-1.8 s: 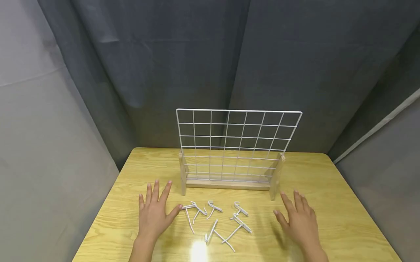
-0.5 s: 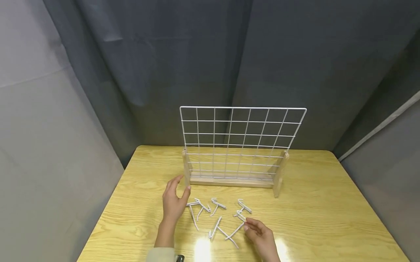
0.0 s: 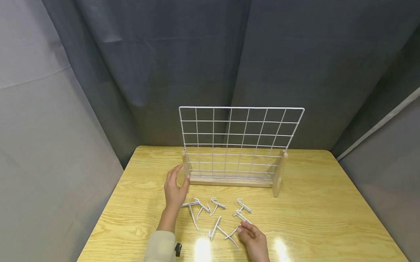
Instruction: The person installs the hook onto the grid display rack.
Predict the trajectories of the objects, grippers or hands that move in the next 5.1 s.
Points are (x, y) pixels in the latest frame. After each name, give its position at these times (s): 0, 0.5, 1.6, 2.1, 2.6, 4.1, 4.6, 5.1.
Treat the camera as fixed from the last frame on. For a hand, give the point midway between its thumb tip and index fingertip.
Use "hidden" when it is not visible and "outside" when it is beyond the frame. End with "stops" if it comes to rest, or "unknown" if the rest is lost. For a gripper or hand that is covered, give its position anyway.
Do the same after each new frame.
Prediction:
long white metal hook: (222, 231) (222, 231) (221, 231) (221, 233) (216, 224) (220, 186) (212, 173) (204, 161)
left hand: (192, 170) (191, 162) (191, 157) (191, 158) stops
right hand: (245, 223) (237, 232) (232, 236) (232, 239) (225, 232) (225, 191) (218, 178) (209, 167)

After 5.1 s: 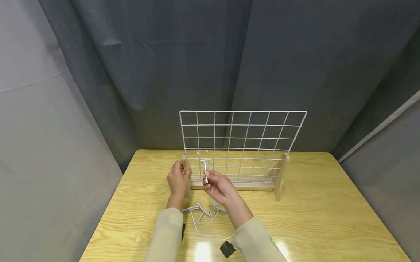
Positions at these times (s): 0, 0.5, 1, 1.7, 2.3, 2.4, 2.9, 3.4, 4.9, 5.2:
long white metal hook: (205, 165) (198, 163) (193, 158) (194, 162) stops
right hand: (212, 172) (205, 169) (200, 163) (199, 166) (207, 174) (209, 177) (217, 187) (222, 196) (247, 214) (248, 220)

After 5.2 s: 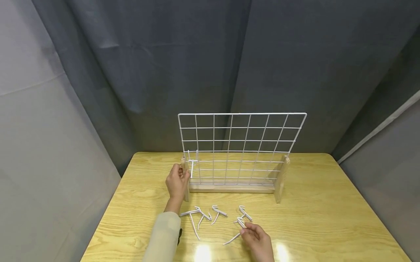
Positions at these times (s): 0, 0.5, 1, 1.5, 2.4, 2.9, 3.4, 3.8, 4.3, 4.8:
long white metal hook: (239, 234) (239, 234) (241, 231) (242, 230) (243, 230) (243, 228) (240, 217) (235, 204) (222, 190) (216, 179)
right hand: (248, 223) (248, 232) (249, 229) (245, 228) (246, 229) (246, 230) (243, 218) (239, 205) (227, 191) (221, 179)

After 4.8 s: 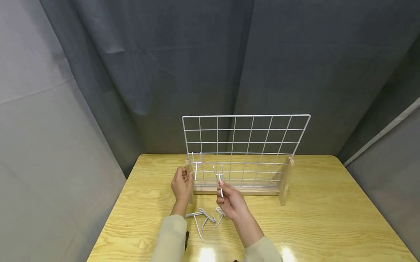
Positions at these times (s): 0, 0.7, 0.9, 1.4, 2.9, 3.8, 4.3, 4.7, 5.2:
long white metal hook: (220, 180) (216, 168) (214, 167) (209, 163) stops
right hand: (225, 180) (221, 169) (219, 167) (214, 163) (219, 171) (225, 184) (228, 197) (226, 205) (216, 214)

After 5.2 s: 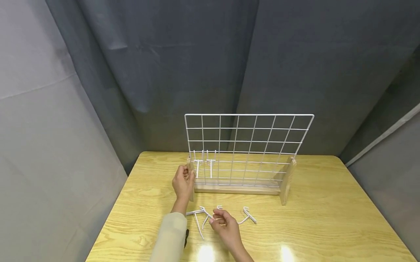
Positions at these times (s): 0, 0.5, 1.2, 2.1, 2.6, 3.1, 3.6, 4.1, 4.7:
long white metal hook: (197, 220) (197, 220) (197, 220) (198, 218) (198, 217) (199, 217) (203, 213) stops
right hand: (218, 213) (210, 216) (209, 216) (208, 223) (208, 224) (210, 223) (211, 220) stops

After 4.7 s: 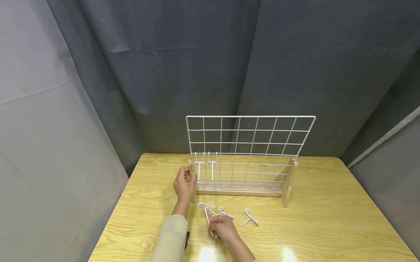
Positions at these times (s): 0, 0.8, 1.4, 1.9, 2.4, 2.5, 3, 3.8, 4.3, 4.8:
long white metal hook: (207, 214) (213, 212) (211, 222) (209, 230) (209, 234) (210, 232) (214, 220) (224, 197) (228, 186) (231, 178)
right hand: (214, 220) (219, 219) (218, 229) (219, 236) (221, 239) (222, 237) (225, 227) (230, 204) (234, 194) (237, 185)

